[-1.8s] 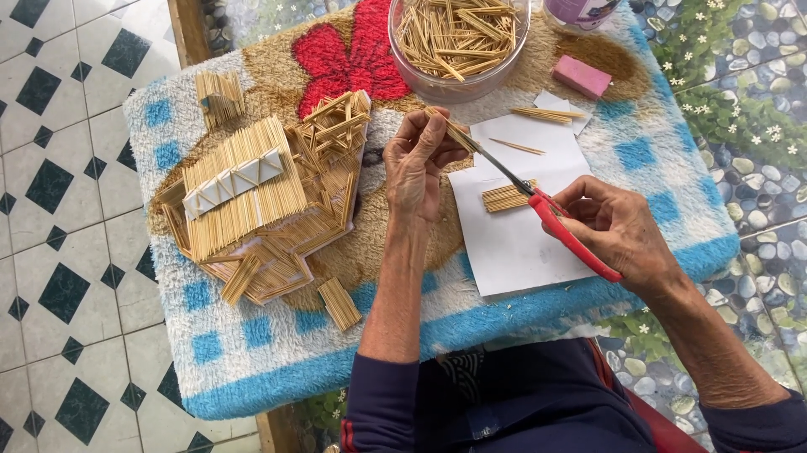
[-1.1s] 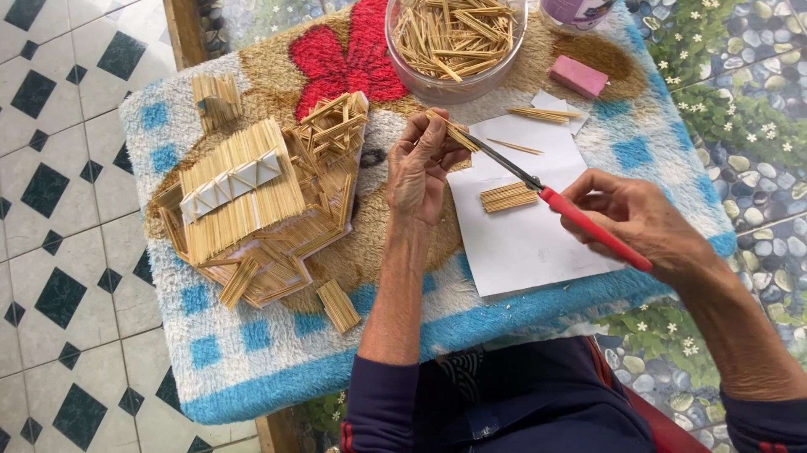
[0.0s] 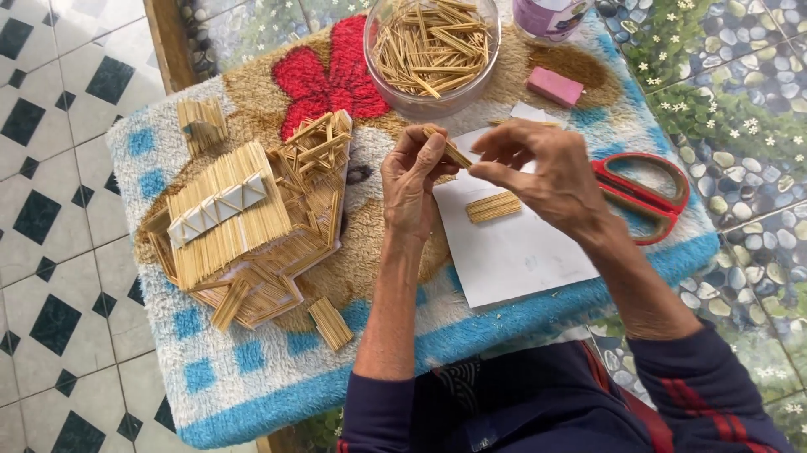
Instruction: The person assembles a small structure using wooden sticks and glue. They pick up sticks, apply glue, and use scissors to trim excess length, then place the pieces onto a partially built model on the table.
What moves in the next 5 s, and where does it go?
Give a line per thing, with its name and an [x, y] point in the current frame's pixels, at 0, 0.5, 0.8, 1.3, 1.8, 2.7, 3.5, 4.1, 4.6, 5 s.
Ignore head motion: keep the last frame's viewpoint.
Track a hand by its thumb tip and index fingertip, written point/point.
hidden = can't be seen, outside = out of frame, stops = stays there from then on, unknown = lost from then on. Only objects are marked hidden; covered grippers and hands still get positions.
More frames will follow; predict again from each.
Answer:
small bundle of wooden sticks: [449, 148] [457, 147] [451, 137] [439, 139] [432, 139] [435, 137] [435, 134] [438, 135] [438, 137] [450, 140]
single thin wooden stick: hidden hidden hidden [455, 143] [508, 145] hidden hidden hidden hidden hidden
left hand: [437, 139]/[441, 134] [457, 141]/[457, 127] [470, 145]/[465, 129] [453, 145]/[451, 137] [430, 144]/[430, 115] [438, 145]/[430, 120] [436, 142]/[434, 128] [436, 141]/[433, 129] [437, 141]/[436, 126] [453, 145]/[451, 132]
right hand: [471, 174]/[478, 150] [466, 158]/[469, 154] [472, 142]/[474, 138] [462, 129]/[471, 130] [529, 147]/[529, 143] [477, 139]/[482, 133] [467, 147]/[473, 142] [472, 142]/[476, 140] [470, 141]/[466, 139] [474, 152]/[473, 154]

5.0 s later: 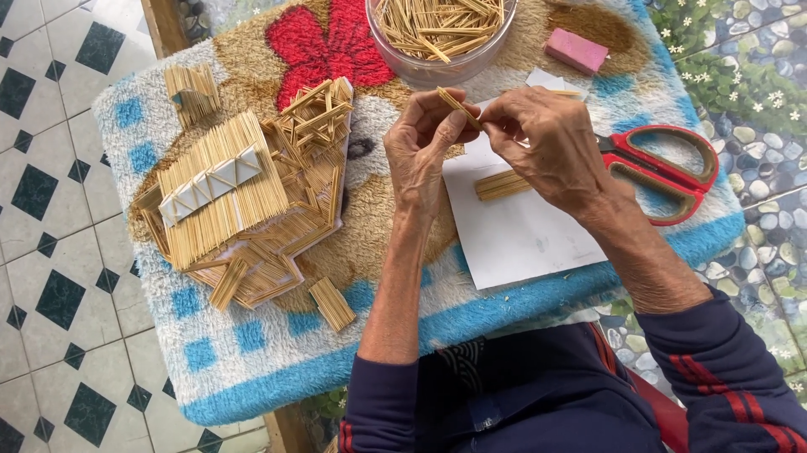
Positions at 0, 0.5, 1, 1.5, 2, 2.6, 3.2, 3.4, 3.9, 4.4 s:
small bundle of wooden sticks: [459, 108] [458, 107] [451, 101] [457, 109] [466, 105] [465, 94] [424, 95] [422, 95] [441, 98] [449, 105]
left hand: [462, 113]/[461, 98] [462, 110]/[464, 92] [456, 108]/[457, 88] [465, 109]/[460, 111] [474, 114]/[468, 114] [471, 110]/[469, 105] [429, 101]/[425, 86] [426, 103]/[422, 92] [456, 104]/[445, 102] [448, 109]/[450, 95]
right hand: [485, 122]/[484, 124] [492, 118]/[491, 122] [469, 116]/[482, 109] [460, 100]/[465, 94] [470, 97]/[473, 93] [472, 79]/[475, 82] [454, 103]/[462, 90] [453, 100]/[459, 91] [465, 103]/[466, 103] [483, 87]/[483, 94]

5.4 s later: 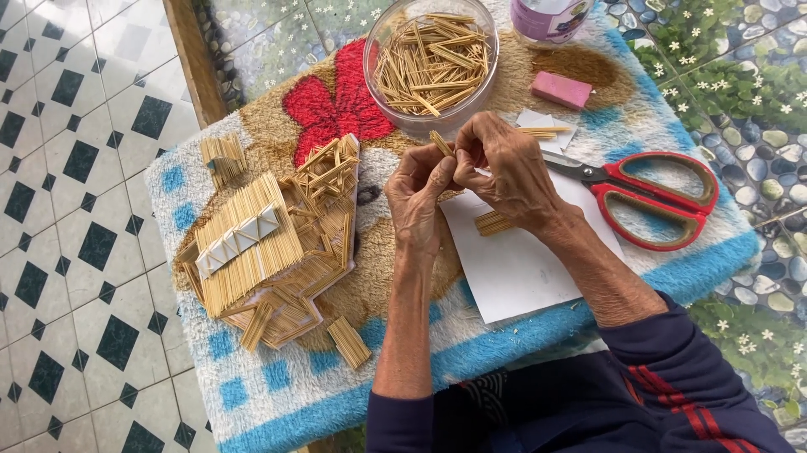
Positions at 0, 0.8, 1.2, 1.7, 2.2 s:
small bundle of wooden sticks: [444, 146] [445, 155] [445, 146] [450, 157] [443, 163]
right hand: [460, 151]/[460, 151] [447, 149]/[449, 148] [457, 156]/[460, 151] [504, 116]/[509, 120] outside

